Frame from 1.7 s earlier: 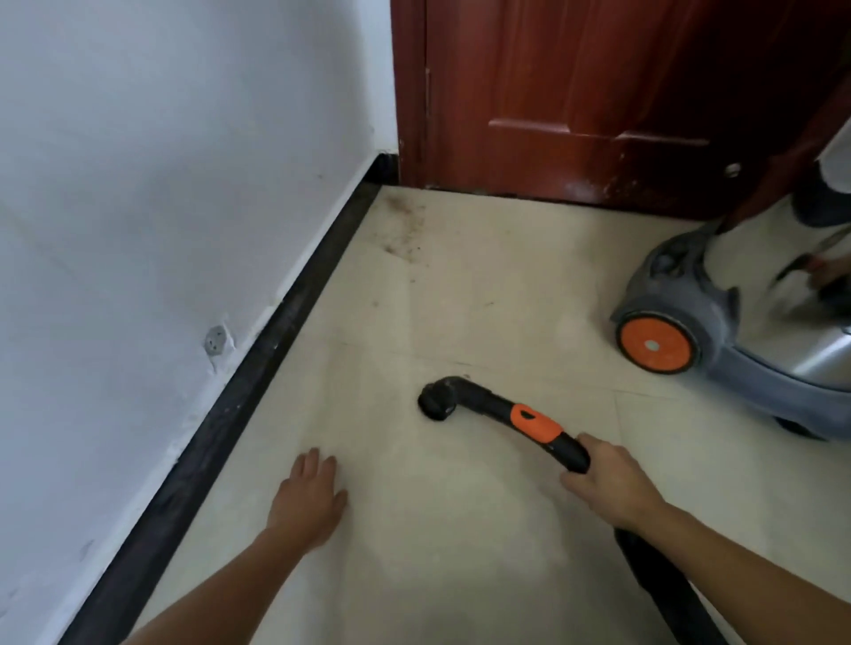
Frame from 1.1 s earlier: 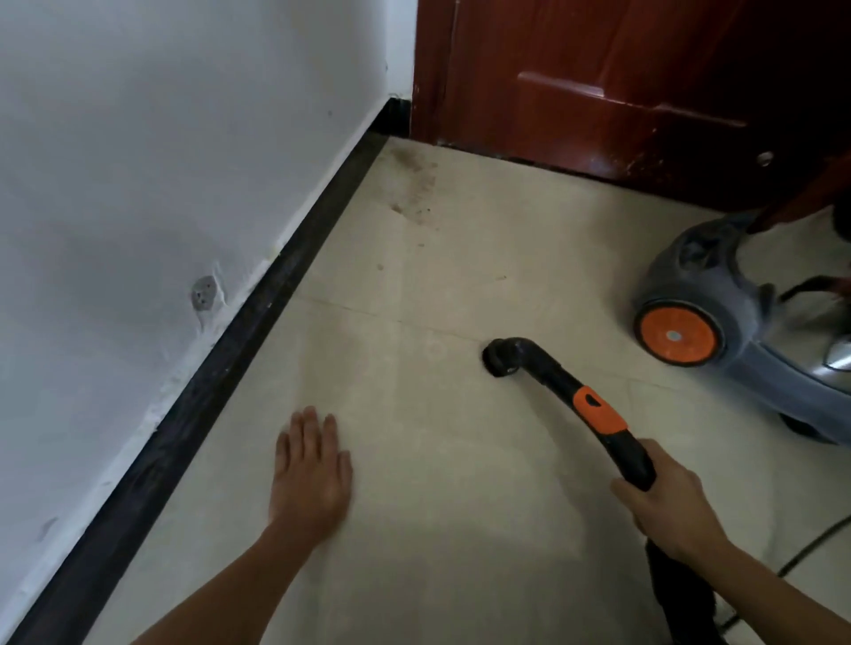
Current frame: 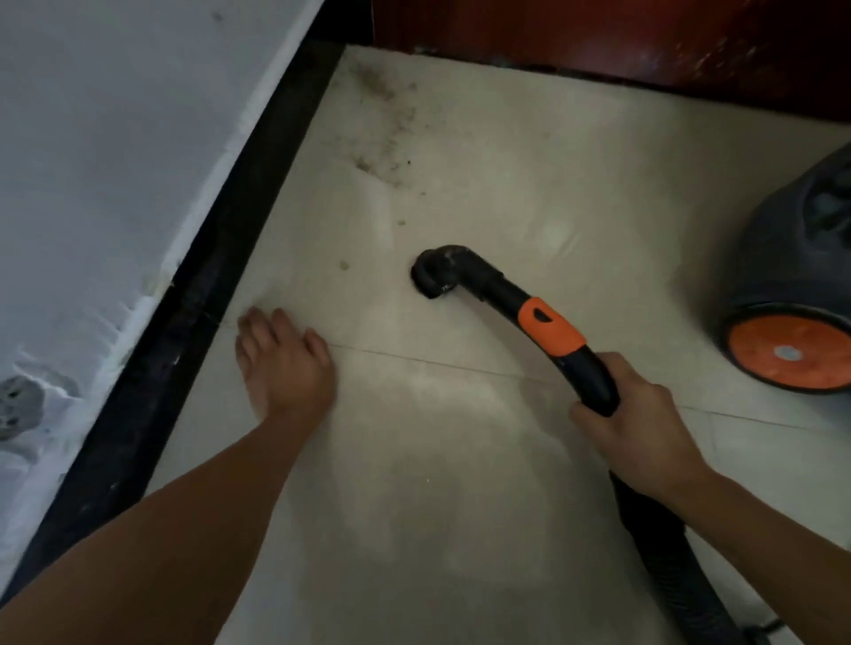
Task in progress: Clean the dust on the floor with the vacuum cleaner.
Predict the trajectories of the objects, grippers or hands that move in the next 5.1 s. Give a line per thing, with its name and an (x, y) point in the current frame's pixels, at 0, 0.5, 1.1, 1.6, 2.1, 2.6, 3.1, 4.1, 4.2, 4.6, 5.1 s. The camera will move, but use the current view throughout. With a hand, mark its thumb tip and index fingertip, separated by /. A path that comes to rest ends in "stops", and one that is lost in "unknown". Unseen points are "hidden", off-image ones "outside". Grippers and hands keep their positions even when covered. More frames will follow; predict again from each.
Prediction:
black vacuum hose with orange-trimmed handle and brush nozzle: (585, 375) (507, 226) (422, 164) (547, 253) (605, 210) (521, 184) (434, 142) (711, 335) (709, 359) (604, 268) (496, 157)
left hand: (303, 339)/(274, 321) (306, 334)/(278, 324) (308, 336)/(282, 329) (305, 324)/(272, 307) (343, 243)/(312, 228) (347, 229)/(310, 230) (347, 229)/(309, 226) (345, 239)/(308, 225) (345, 240)/(309, 225) (348, 228)/(320, 205) (351, 213)/(323, 196)
right hand: (574, 408)/(576, 370) (495, 256)/(503, 232) (413, 195)/(419, 171) (537, 288)/(541, 267) (588, 239)/(600, 227) (510, 209)/(516, 189) (426, 165)/(434, 151) (686, 371)/(707, 353) (679, 392)/(705, 384) (584, 289)/(599, 277) (483, 176)/(494, 169)

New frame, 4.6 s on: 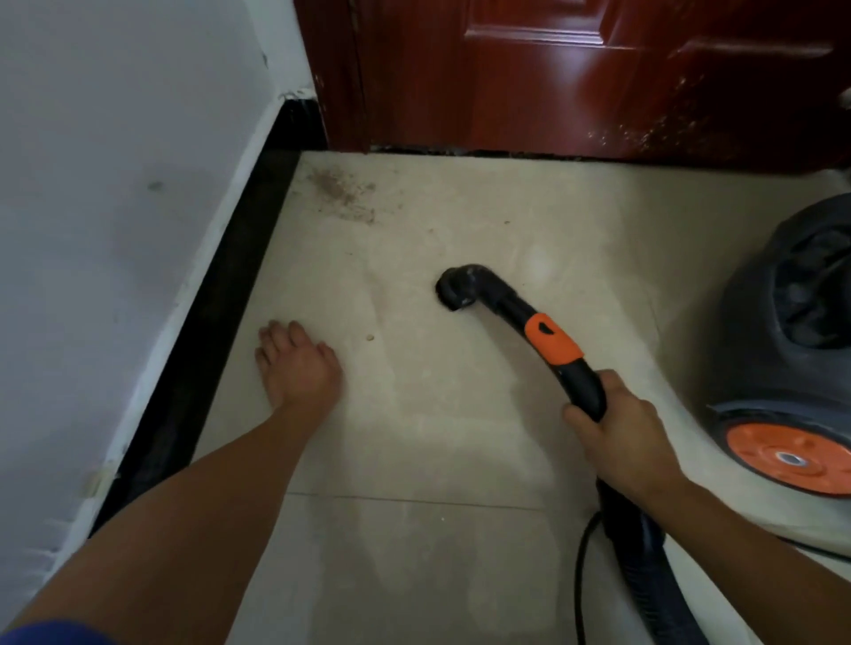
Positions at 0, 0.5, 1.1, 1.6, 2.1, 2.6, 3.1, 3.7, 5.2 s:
black vacuum hose with orange-trimmed handle and brush nozzle: (581, 383) (457, 266) (371, 214) (452, 234) (380, 185) (390, 250) (464, 218) (358, 185) (392, 190)
left hand: (314, 350)/(284, 329) (317, 333)/(287, 317) stops
right hand: (563, 409)/(578, 392) (446, 287)/(457, 277) (364, 234)/(377, 221) (443, 258)/(453, 244) (373, 205)/(388, 195) (386, 275)/(391, 260) (454, 240)/(467, 229) (360, 196)/(367, 160) (386, 205)/(396, 173)

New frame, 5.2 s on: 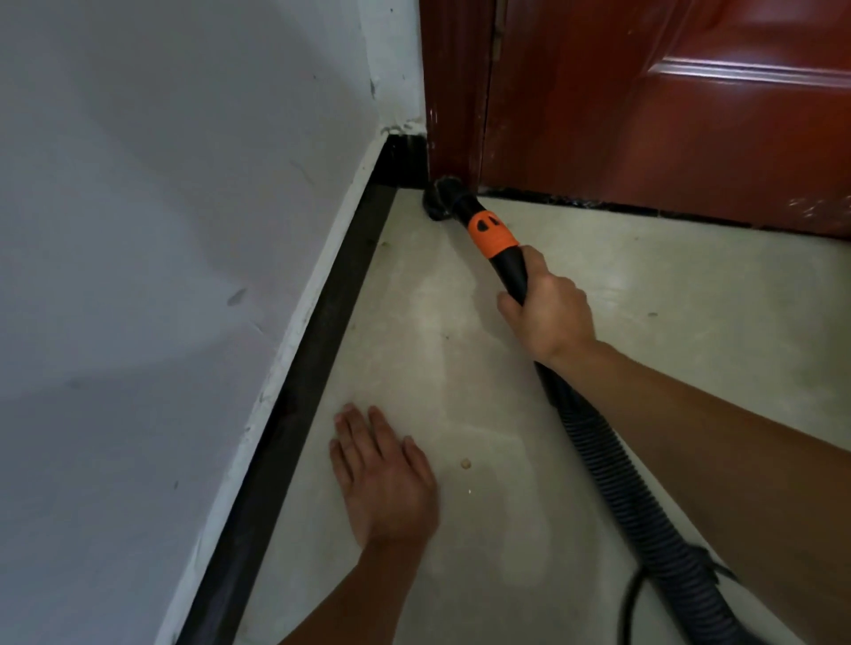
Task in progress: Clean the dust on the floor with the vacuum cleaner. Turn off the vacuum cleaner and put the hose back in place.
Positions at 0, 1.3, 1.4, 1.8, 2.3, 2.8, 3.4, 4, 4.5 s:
black vacuum hose with orange-trimmed handle and brush nozzle: (513, 271) outside outside hidden hidden hidden hidden hidden hidden
left hand: (405, 443)/(369, 415) (419, 513)/(398, 465) (461, 596)/(443, 540) outside unknown
right hand: (504, 290)/(521, 249) outside outside unknown

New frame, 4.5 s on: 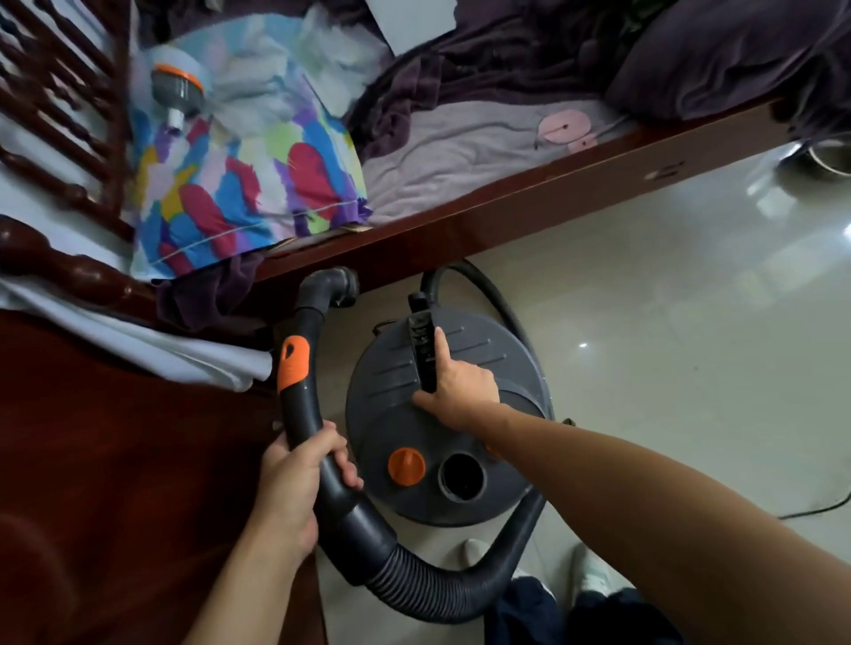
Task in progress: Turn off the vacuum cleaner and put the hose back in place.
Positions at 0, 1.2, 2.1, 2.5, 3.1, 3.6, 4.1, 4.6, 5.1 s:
black vacuum hose with orange-trimmed handle and brush nozzle: (326, 485) (276, 523) (232, 514) (301, 495) (270, 447) (207, 349) (411, 245) (500, 292) (502, 323)
left hand: (342, 437)/(335, 432) (306, 465)/(296, 460) (272, 454)/(258, 453) (327, 430)/(325, 426) (305, 432)/(314, 412) (195, 423)/(215, 382) (310, 338)/(306, 318) (405, 294)/(404, 301) (421, 310)/(415, 311)
right hand: (413, 390)/(442, 322) (511, 447)/(509, 451) (412, 478)/(433, 473) (516, 557)/(509, 566) (420, 560)/(443, 576) (377, 369)/(405, 291) (464, 276)/(471, 257) (544, 321)/(546, 309) (538, 348)/(536, 340)

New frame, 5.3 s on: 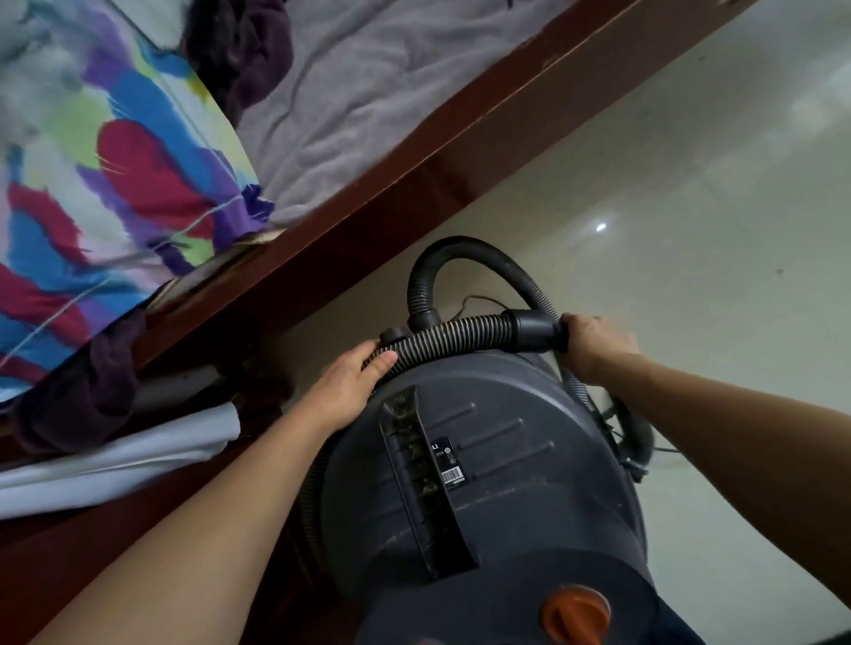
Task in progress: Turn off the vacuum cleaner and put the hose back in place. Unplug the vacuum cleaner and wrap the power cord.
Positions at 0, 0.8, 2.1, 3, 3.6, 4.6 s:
left hand: (393, 349)/(389, 341) (355, 470)/(357, 446) unknown
right hand: (564, 349)/(563, 331) (658, 533)/(670, 517) unknown

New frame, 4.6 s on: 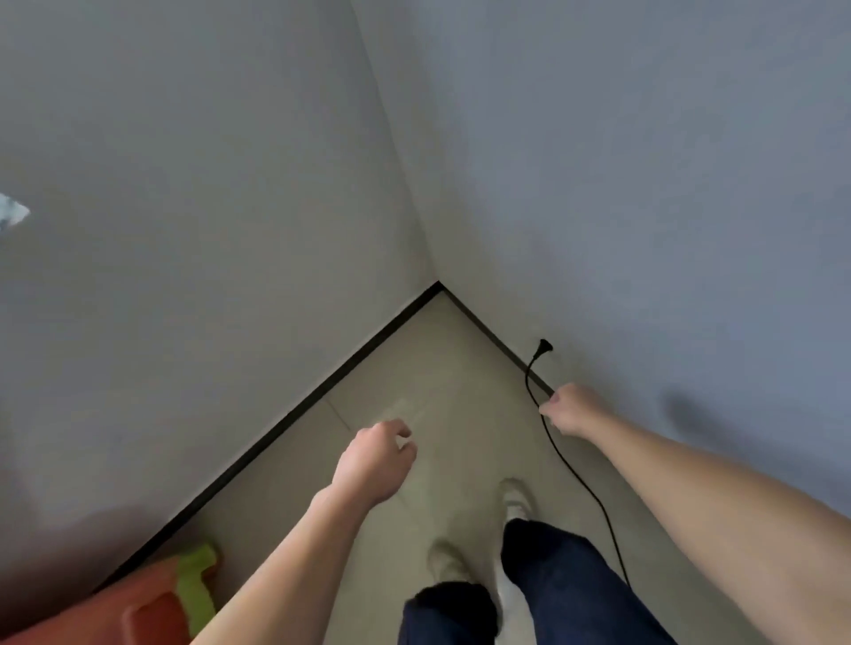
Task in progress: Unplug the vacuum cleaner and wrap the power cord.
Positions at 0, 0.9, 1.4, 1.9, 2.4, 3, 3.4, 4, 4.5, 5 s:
black power cord with plug: (565, 459) (569, 418) (551, 430) (526, 452) (560, 459) outside outside outside outside outside
left hand: (411, 441)/(409, 433) (444, 384)/(445, 386) (435, 383)/(438, 384) (430, 364)/(439, 355) (463, 439)/(506, 408) outside unknown
right hand: (545, 411)/(555, 424) (531, 357)/(530, 369) (520, 373)/(515, 383) (493, 402)/(488, 407) (500, 477)/(490, 484) outside unknown

